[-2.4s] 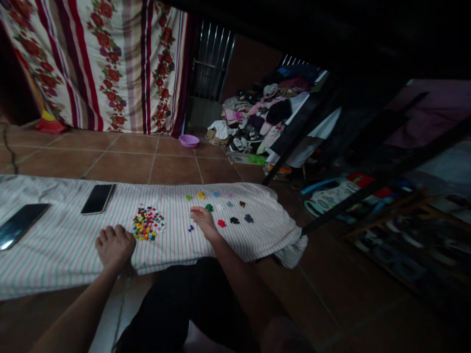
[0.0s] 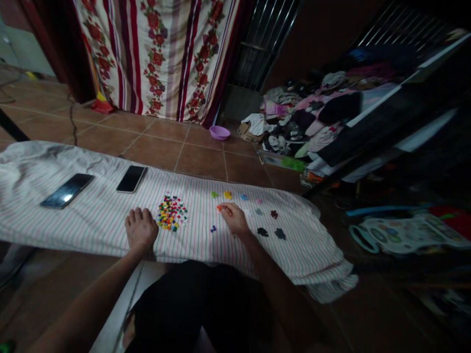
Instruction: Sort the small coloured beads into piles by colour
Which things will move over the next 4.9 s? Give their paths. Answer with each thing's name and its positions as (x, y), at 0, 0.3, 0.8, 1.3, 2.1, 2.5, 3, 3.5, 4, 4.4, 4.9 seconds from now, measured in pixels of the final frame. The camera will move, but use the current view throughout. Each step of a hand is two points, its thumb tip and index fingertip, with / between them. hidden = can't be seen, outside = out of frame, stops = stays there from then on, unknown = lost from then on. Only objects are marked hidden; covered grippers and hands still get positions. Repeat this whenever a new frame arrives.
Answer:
small light grey bead: hidden hidden hidden (180, 207) (197, 209) (225, 209) (253, 212) (263, 209) (260, 209) hidden hidden
right hand: (224, 211)/(219, 207) (191, 218)/(186, 215) (185, 213)/(181, 211) (182, 214)/(178, 212) (199, 212)/(195, 210) (228, 213)/(224, 209) (257, 216)/(252, 213) (265, 212)/(260, 208) (263, 213)/(258, 207) (258, 211)/(253, 207) (215, 208)/(209, 206)

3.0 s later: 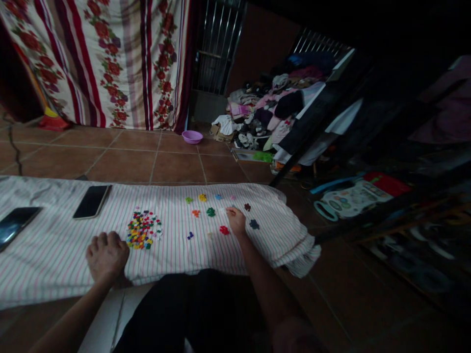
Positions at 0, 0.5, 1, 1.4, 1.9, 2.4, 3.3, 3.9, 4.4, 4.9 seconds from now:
small light grey bead: (227, 210) (236, 205) (233, 205) hidden hidden hidden hidden hidden hidden hidden
small dark grey bead: hidden hidden hidden hidden hidden hidden hidden (148, 221) (164, 221) (192, 215)
right hand: (230, 212)/(226, 211) (238, 207)/(234, 204) (236, 208)/(231, 203) (232, 207)/(227, 204) (189, 214)/(183, 213) (153, 224)/(149, 224) (150, 225)/(147, 224) (150, 226)/(148, 224) (165, 222)/(164, 221) (194, 217)/(190, 220)

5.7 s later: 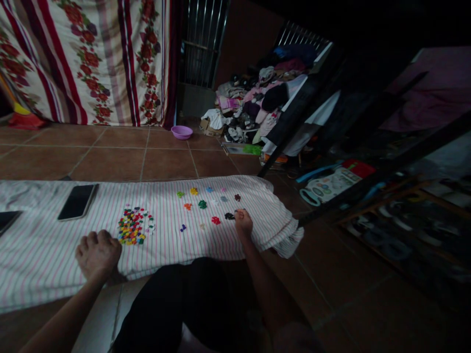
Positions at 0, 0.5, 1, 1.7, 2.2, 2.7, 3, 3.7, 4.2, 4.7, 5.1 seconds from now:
small dark grey bead: (236, 212) (246, 217) hidden hidden hidden hidden hidden hidden hidden hidden hidden
small dark purple bead: hidden hidden hidden hidden hidden hidden hidden (116, 221) (132, 221) (178, 218) (183, 224)
right hand: (238, 214)/(236, 211) (249, 220)/(247, 216) (248, 221)/(245, 219) (218, 219)/(214, 216) (158, 236)/(150, 235) (124, 235)/(119, 235) (123, 229)/(120, 230) (123, 223)/(121, 225) (131, 221)/(135, 222) (179, 221)/(178, 219) (190, 228)/(184, 225)

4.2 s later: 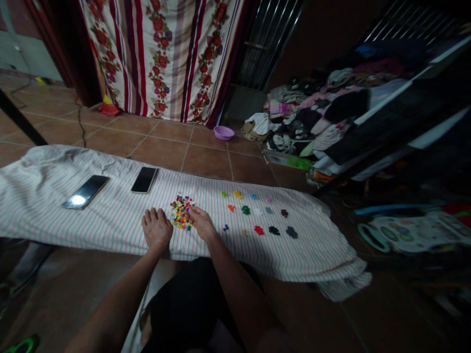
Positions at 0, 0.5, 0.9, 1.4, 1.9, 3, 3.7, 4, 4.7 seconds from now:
small dark purple bead: (188, 209) (226, 218) (228, 226) (229, 226) (229, 226) (229, 226) (229, 226) (229, 226) hidden
small dark purple bead: hidden hidden hidden hidden hidden hidden (193, 217) (197, 217) (226, 222)
right hand: (187, 209)/(188, 210) (225, 221)/(224, 219) (232, 230)/(227, 226) (228, 232)/(225, 223) (226, 229)/(224, 223) (188, 221)/(188, 219) (193, 220)/(191, 217) (198, 221)/(195, 217) (231, 224)/(224, 219)

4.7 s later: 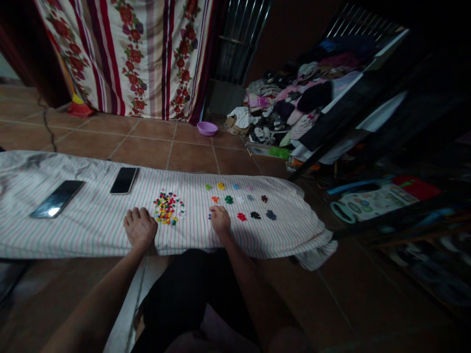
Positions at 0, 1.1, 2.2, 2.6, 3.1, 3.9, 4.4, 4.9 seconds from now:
right hand: (215, 214)/(209, 211) (210, 219)/(208, 214) (210, 221)/(208, 216) (210, 220)/(208, 215) (210, 220)/(208, 216) (209, 216)/(206, 212) (184, 220)/(180, 216) (176, 223)/(171, 220)

